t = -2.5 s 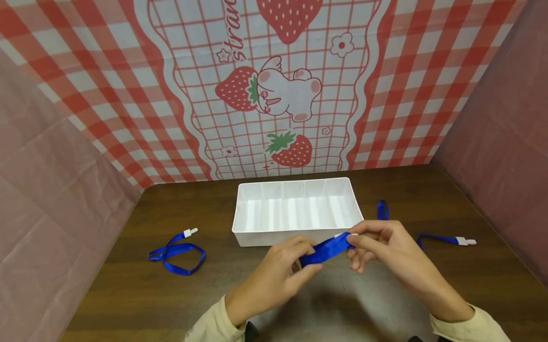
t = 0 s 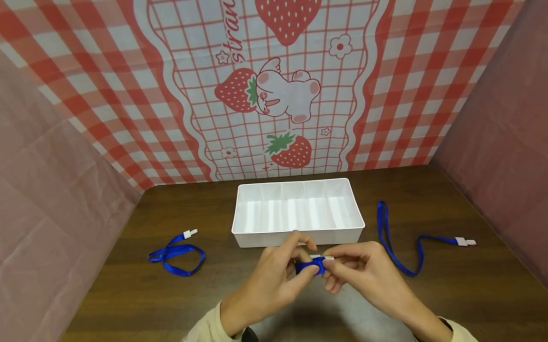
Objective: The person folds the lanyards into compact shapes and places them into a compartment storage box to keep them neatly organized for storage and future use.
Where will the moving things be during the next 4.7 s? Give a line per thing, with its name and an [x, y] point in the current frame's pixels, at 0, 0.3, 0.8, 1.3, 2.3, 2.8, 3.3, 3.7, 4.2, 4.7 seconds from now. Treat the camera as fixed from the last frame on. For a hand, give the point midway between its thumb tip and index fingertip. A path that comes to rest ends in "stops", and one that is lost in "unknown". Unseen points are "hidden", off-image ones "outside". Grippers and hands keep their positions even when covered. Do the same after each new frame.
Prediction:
blue lanyard with white clip: [313, 265] [314, 264] [318, 262] [312, 265] [312, 277] [335, 255] [352, 225] [341, 218] [333, 216] [336, 218]
left hand: [324, 258] [323, 257] [326, 257] [319, 266] [313, 274] [267, 243] [263, 246] [260, 252] stops
right hand: [326, 261] [325, 262] [332, 259] [325, 262] [326, 272] [351, 254] [366, 221] [349, 209] [337, 211] [342, 211]

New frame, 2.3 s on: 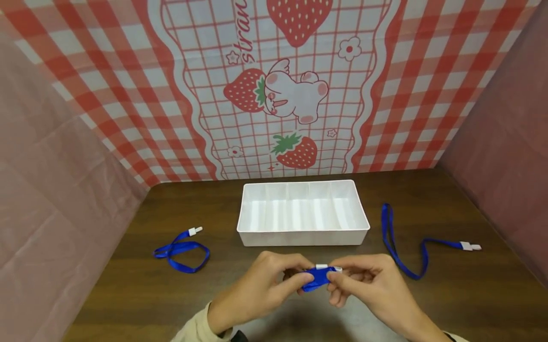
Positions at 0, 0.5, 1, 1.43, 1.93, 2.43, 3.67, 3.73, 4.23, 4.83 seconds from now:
blue lanyard with white clip: [319, 276] [338, 256] [354, 225] [344, 220] [335, 218] [337, 219] stops
blue lanyard with white clip: [414, 262] [414, 262] [414, 262] [414, 262] [414, 262] [414, 262] [414, 262] [414, 262] [408, 256] [405, 254]
left hand: [320, 274] [273, 242] [268, 245] [265, 252] stops
right hand: [333, 272] [357, 255] [372, 223] [355, 211] [342, 212] [347, 213] unknown

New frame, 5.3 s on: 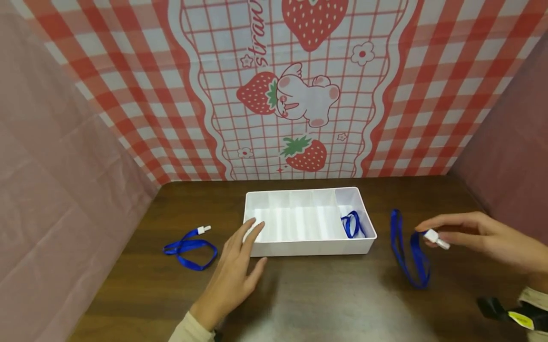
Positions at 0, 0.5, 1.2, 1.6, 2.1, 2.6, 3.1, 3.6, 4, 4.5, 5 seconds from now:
blue lanyard with white clip: [413, 257] [385, 249] [352, 270] [352, 271] [352, 274] [338, 252] [334, 240] [333, 228] [320, 228] [316, 238] [299, 246]
left hand: [272, 241] [316, 253] [341, 252] [328, 251] [322, 252] [311, 247] [294, 235] [270, 222] [252, 227] [236, 244] [224, 249]
right hand: [433, 232] [401, 254] [339, 264] [330, 256] [328, 257] [336, 254] [346, 247] [357, 237] [367, 237] [369, 241] [386, 252]

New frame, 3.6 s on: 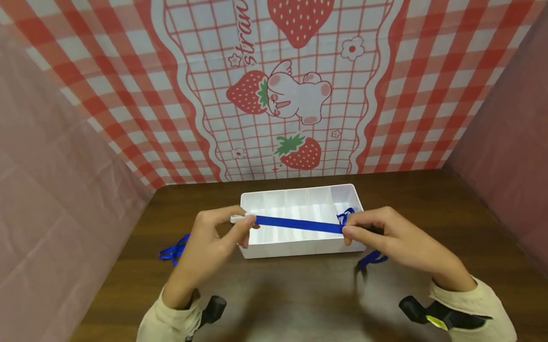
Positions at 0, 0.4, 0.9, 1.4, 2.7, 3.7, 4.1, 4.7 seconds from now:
blue lanyard with white clip: [325, 227] [312, 228] [310, 238] [293, 246] [298, 266] [289, 279] [301, 280] [307, 274]
left hand: [261, 224] [243, 229] [229, 247] [218, 252] [210, 260] [197, 280] [216, 277] [230, 267]
right hand: [350, 236] [361, 235] [362, 240] [380, 250] [404, 265] [394, 270] [393, 271] [394, 265]

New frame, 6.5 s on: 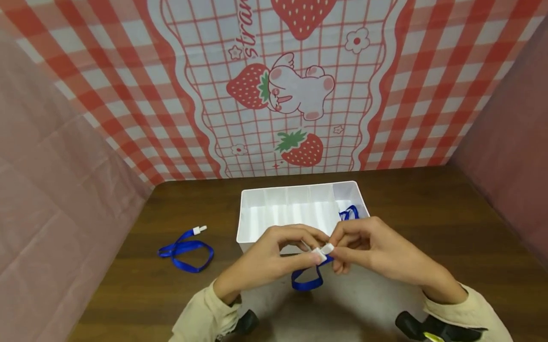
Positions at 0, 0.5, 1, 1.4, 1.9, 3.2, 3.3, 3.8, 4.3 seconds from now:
blue lanyard with white clip: [310, 276] [308, 270] [308, 275] [310, 258] [313, 251] [323, 245] [325, 244] [331, 239] [328, 232]
left hand: [327, 256] [329, 257] [331, 254] [327, 258] [326, 252] [311, 256] [311, 257] [305, 258] [296, 240]
right hand: [336, 252] [333, 244] [332, 251] [333, 249] [341, 240] [367, 227] [369, 225] [384, 215] [392, 211]

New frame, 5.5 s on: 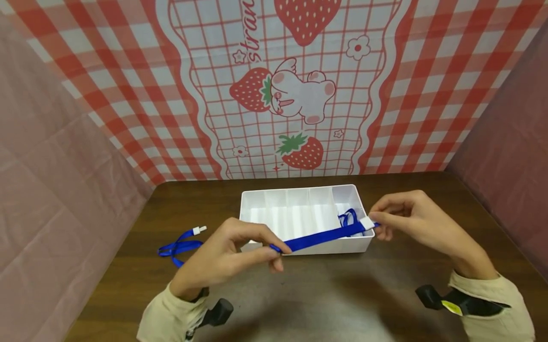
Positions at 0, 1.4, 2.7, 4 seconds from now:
blue lanyard with white clip: [324, 237] [306, 241] [301, 248] [312, 243]
left hand: [287, 252] [289, 230] [314, 234] [296, 247]
right hand: [374, 217] [345, 227] [316, 242] [341, 233]

